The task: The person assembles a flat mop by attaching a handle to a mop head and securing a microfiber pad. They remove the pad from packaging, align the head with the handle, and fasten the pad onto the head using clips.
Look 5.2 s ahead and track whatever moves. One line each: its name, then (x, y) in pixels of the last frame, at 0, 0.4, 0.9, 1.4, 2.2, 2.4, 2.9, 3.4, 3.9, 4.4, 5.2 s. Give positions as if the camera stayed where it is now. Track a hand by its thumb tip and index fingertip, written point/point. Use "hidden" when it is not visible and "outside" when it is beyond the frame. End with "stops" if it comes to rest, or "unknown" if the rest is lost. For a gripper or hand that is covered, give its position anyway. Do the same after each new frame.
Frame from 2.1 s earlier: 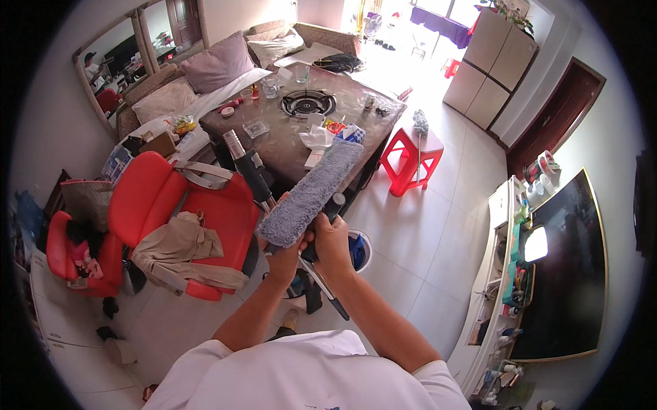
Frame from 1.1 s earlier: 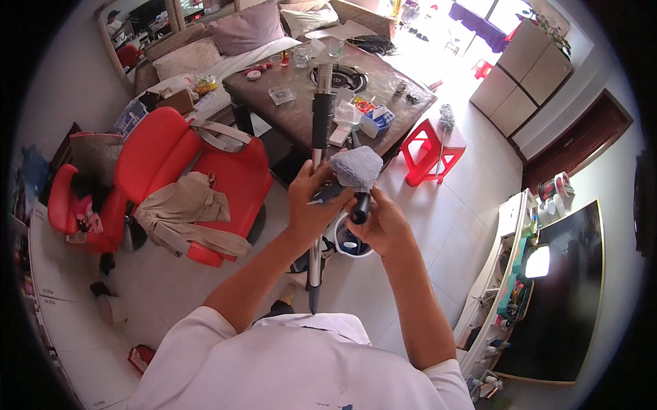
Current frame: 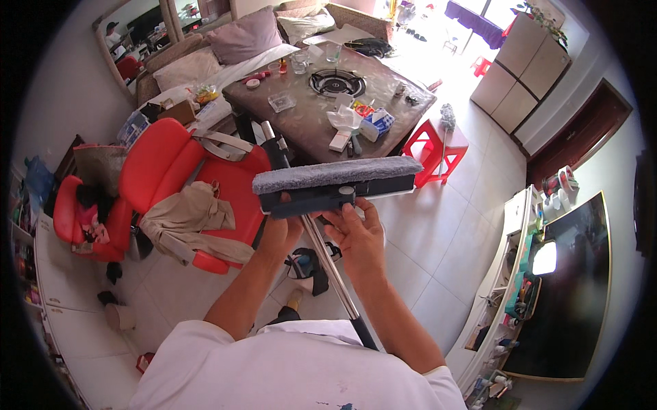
squeegee mop head with gray microfiber pad: (337, 187) (335, 183) (334, 193) (334, 206) (338, 194) (333, 223) (333, 272) (338, 273) (342, 255) (346, 231) (284, 235)
metal mop handle with black grips: (313, 234) (312, 233) (306, 223) (299, 215) (307, 201) (305, 215) (321, 244) (329, 244) (330, 228) (287, 224) (276, 221)
left hand: (281, 192)/(296, 179) (289, 198)/(309, 192) (311, 219)/(312, 210) (326, 233)/(316, 212) (338, 197)/(326, 187) (341, 212)/(329, 204) (355, 245)/(341, 237) (362, 244)/(345, 240) (358, 216)/(345, 222) (289, 235)/(303, 216) (307, 260)/(288, 208)
right hand: (350, 205)/(350, 200) (344, 208)/(349, 197) (355, 207)/(341, 208) (356, 210)/(337, 204) (338, 221)/(343, 209) (344, 221)/(346, 219) (358, 241)/(353, 258) (362, 240)/(358, 256) (372, 204)/(367, 220) (413, 208)/(403, 210) (353, 223)/(342, 220)

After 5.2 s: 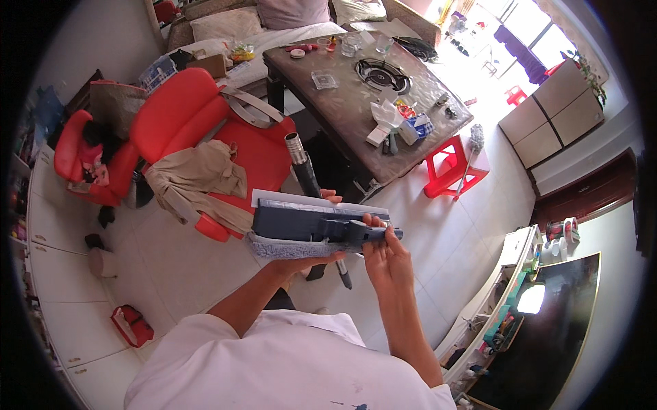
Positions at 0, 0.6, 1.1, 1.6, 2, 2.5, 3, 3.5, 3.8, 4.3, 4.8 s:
squeegee mop head with gray microfiber pad: (320, 225) (322, 209) (317, 194) (328, 206) (330, 205) (332, 204) (339, 202) (361, 194) (373, 197) (364, 196) (355, 192)
metal mop handle with black grips: (319, 210) (320, 226) (320, 233) (327, 237) (329, 239) (336, 242) (345, 246) (342, 242) (331, 242) (332, 243) (330, 253)
left hand: (345, 259)/(335, 199) (332, 241)/(317, 212) (329, 213)/(320, 197) (347, 226)/(333, 214) (347, 224)/(333, 214) (352, 228)/(332, 210) (319, 233)/(348, 223) (340, 240)/(351, 228) (360, 276)/(347, 231) (349, 251)/(341, 234) (339, 244)/(327, 228)
right hand: (392, 228)/(380, 221) (393, 230)/(385, 222) (370, 253)/(372, 242) (353, 246)/(368, 226) (352, 244)/(370, 226) (355, 246)/(365, 241) (360, 239)/(366, 236) (375, 224)/(374, 234) (386, 213)/(380, 224) (373, 217)/(371, 226) (363, 212)/(366, 222)

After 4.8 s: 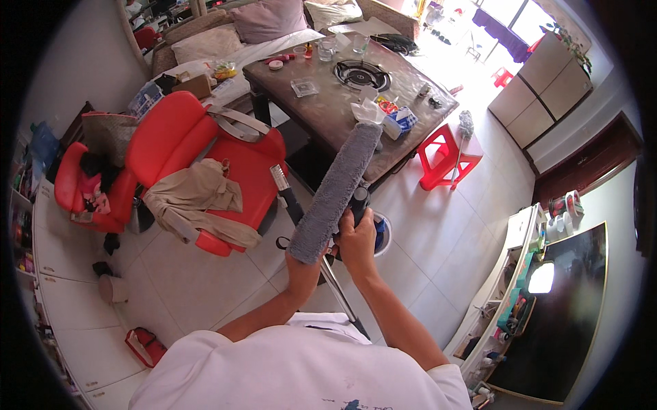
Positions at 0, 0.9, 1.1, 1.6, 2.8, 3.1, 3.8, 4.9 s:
squeegee mop head with gray microfiber pad: (337, 192) (339, 190) (343, 176) (354, 165) (349, 169) (348, 170) (338, 170) (342, 175)
metal mop handle with black grips: (319, 253) (323, 235) (328, 229) (336, 222) (331, 215) (324, 208) (317, 218) (314, 226)
left hand: (327, 244)/(314, 230) (328, 187)/(324, 187) (340, 170)/(337, 172) (367, 162)/(361, 172) (336, 173)/(333, 178) (335, 187)/(331, 179) (327, 202)/(317, 192) (313, 209)/(313, 202)
right hand: (345, 210)/(351, 219) (368, 194)/(366, 175) (385, 178)/(375, 167) (382, 187)/(376, 168) (383, 176)/(384, 168) (374, 179)/(355, 188) (357, 189)/(340, 199) (338, 200)/(324, 219)

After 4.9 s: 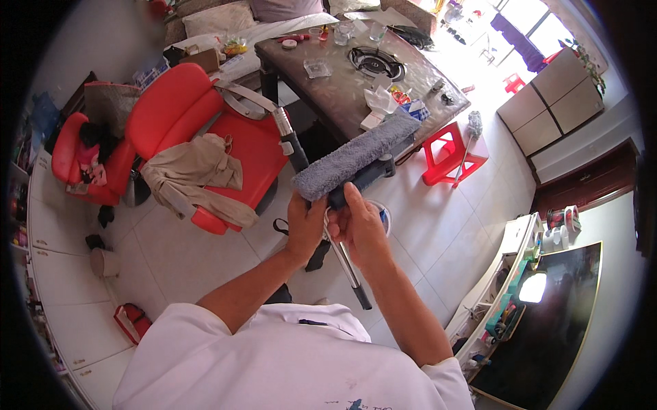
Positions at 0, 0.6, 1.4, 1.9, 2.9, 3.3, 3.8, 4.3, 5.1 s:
squeegee mop head with gray microfiber pad: (357, 159) (349, 161) (362, 185) (356, 182) (347, 182) (351, 179) (360, 177) (317, 193) (306, 193)
metal mop handle with black grips: (321, 210) (314, 215) (315, 256) (314, 253) (321, 257) (321, 260) (304, 241) (313, 222) (313, 232)
left hand: (323, 193)/(322, 185) (313, 187)/(316, 183) (295, 221)/(300, 212) (296, 215)/(301, 211) (292, 210)/(316, 214) (299, 221)/(316, 223) (296, 208)/(309, 207) (320, 202)/(321, 194) (315, 211)/(310, 195)
right hand: (351, 185)/(335, 204) (345, 205)/(354, 190) (310, 225)/(311, 219) (330, 212)/(329, 190) (341, 196)/(341, 188) (347, 195)/(347, 186) (361, 208)/(364, 188) (338, 235)/(339, 216) (322, 243)/(342, 243)

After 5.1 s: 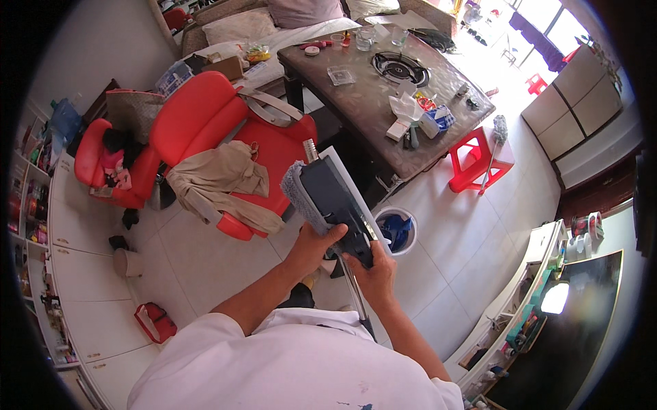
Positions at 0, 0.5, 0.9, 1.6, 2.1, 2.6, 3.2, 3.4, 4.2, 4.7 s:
squeegee mop head with gray microfiber pad: (333, 205) (330, 201) (349, 223) (346, 239) (345, 233) (343, 225) (379, 223) (378, 227) (368, 213) (367, 210)
metal mop handle with black grips: (339, 244) (336, 245) (328, 225) (324, 225) (326, 224) (330, 227) (338, 248) (335, 255) (328, 241) (328, 241)
left hand: (341, 224)/(336, 207) (341, 221)/(340, 207) (333, 229)/(338, 209) (322, 226)/(340, 213) (330, 226)/(344, 216) (346, 259)/(348, 217) (343, 272)/(354, 241) (348, 292)/(351, 244) (347, 232)/(347, 228) (347, 228)/(343, 225)
right hand: (347, 255)/(367, 255) (354, 252)/(370, 246) (382, 255)/(380, 238) (380, 258)/(378, 244) (377, 263)/(377, 248) (373, 266)/(377, 257) (394, 243)/(381, 255) (396, 238)/(384, 249) (377, 219)/(370, 225) (374, 222)/(369, 228)

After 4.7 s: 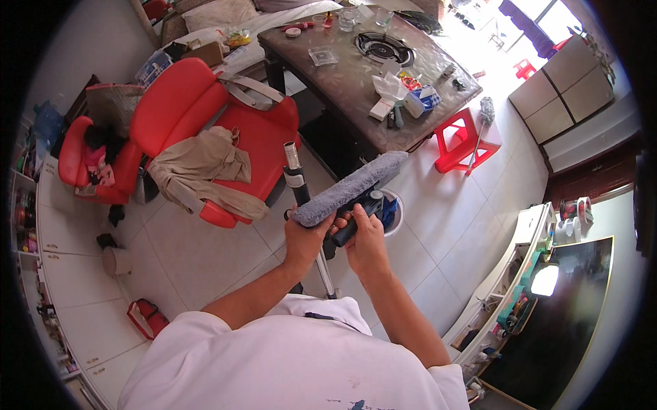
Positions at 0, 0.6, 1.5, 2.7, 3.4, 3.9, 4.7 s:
squeegee mop head with gray microfiber pad: (351, 192) (348, 187) (334, 184) (348, 198) (347, 182) stops
metal mop handle with black grips: (311, 225) (308, 218) (328, 244) (323, 247) (323, 239) (326, 239) (329, 237)
left hand: (331, 211)/(326, 208) (337, 216)/(321, 201) (303, 184)/(304, 186) (307, 194)/(308, 195) (311, 209)/(315, 202) (330, 216)/(328, 210) (339, 218)/(331, 215)
right hand: (359, 204)/(353, 210) (356, 200)/(352, 207) (356, 188)/(363, 172) (371, 194)/(366, 172) (349, 204)/(374, 163) (356, 190)/(368, 171) (360, 190)/(364, 181)

